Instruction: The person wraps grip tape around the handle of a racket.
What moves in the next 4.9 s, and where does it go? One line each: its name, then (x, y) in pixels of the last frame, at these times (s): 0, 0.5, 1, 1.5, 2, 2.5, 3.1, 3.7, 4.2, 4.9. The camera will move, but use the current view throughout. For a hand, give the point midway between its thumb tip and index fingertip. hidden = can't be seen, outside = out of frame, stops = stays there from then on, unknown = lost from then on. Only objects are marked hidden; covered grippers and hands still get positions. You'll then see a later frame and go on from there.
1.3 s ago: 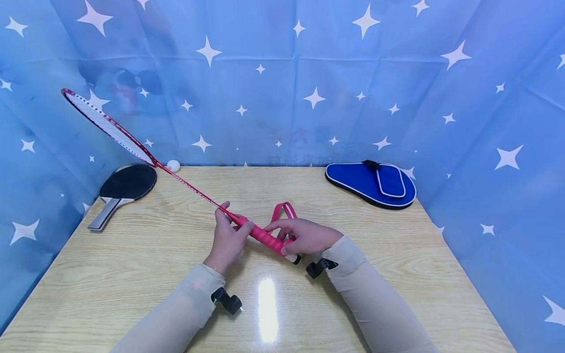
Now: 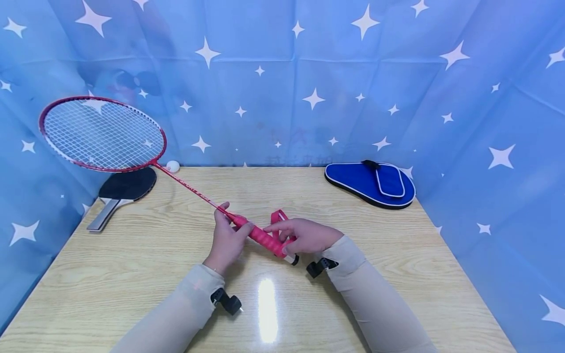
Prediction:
red badminton racket: (168, 173) (166, 173) (166, 173) (162, 176) (160, 177) (160, 178) (160, 175) (158, 179) (157, 180) (160, 175)

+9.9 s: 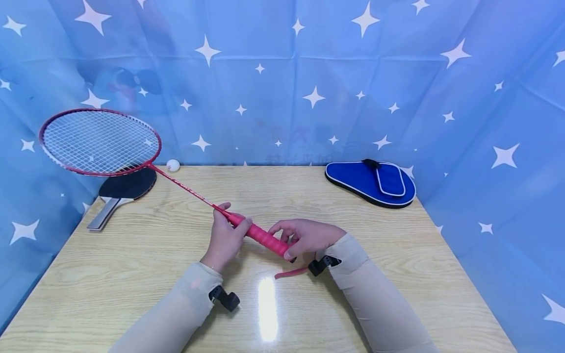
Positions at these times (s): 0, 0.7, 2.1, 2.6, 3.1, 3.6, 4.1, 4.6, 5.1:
red badminton racket: (163, 175) (161, 174) (177, 172) (172, 171) (166, 171) (166, 170) (163, 169) (163, 170) (155, 171)

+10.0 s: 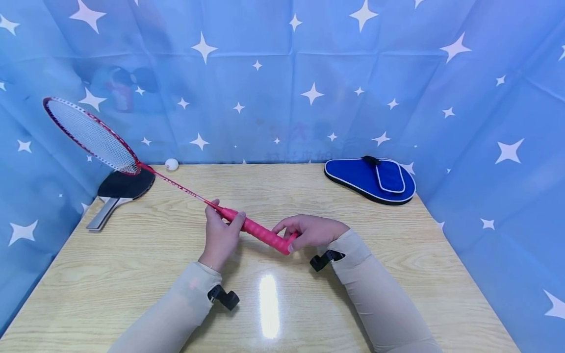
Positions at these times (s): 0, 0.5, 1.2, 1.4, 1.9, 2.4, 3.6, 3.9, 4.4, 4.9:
red badminton racket: (154, 172) (162, 171) (156, 172) (157, 172) (162, 170) (151, 167) (192, 202) (202, 207) (219, 212) (232, 214)
pink grip tape: (260, 232) (262, 234) (262, 231) (262, 230) (264, 231) (265, 229) (307, 231) (319, 231) (333, 228) (343, 223)
left hand: (237, 206) (238, 206) (238, 207) (239, 205) (240, 208) (241, 207) (162, 194) (115, 195) (97, 202) (120, 211)
right hand: (286, 244) (287, 243) (288, 241) (288, 241) (289, 239) (288, 240) (333, 234) (345, 235) (363, 232) (373, 225)

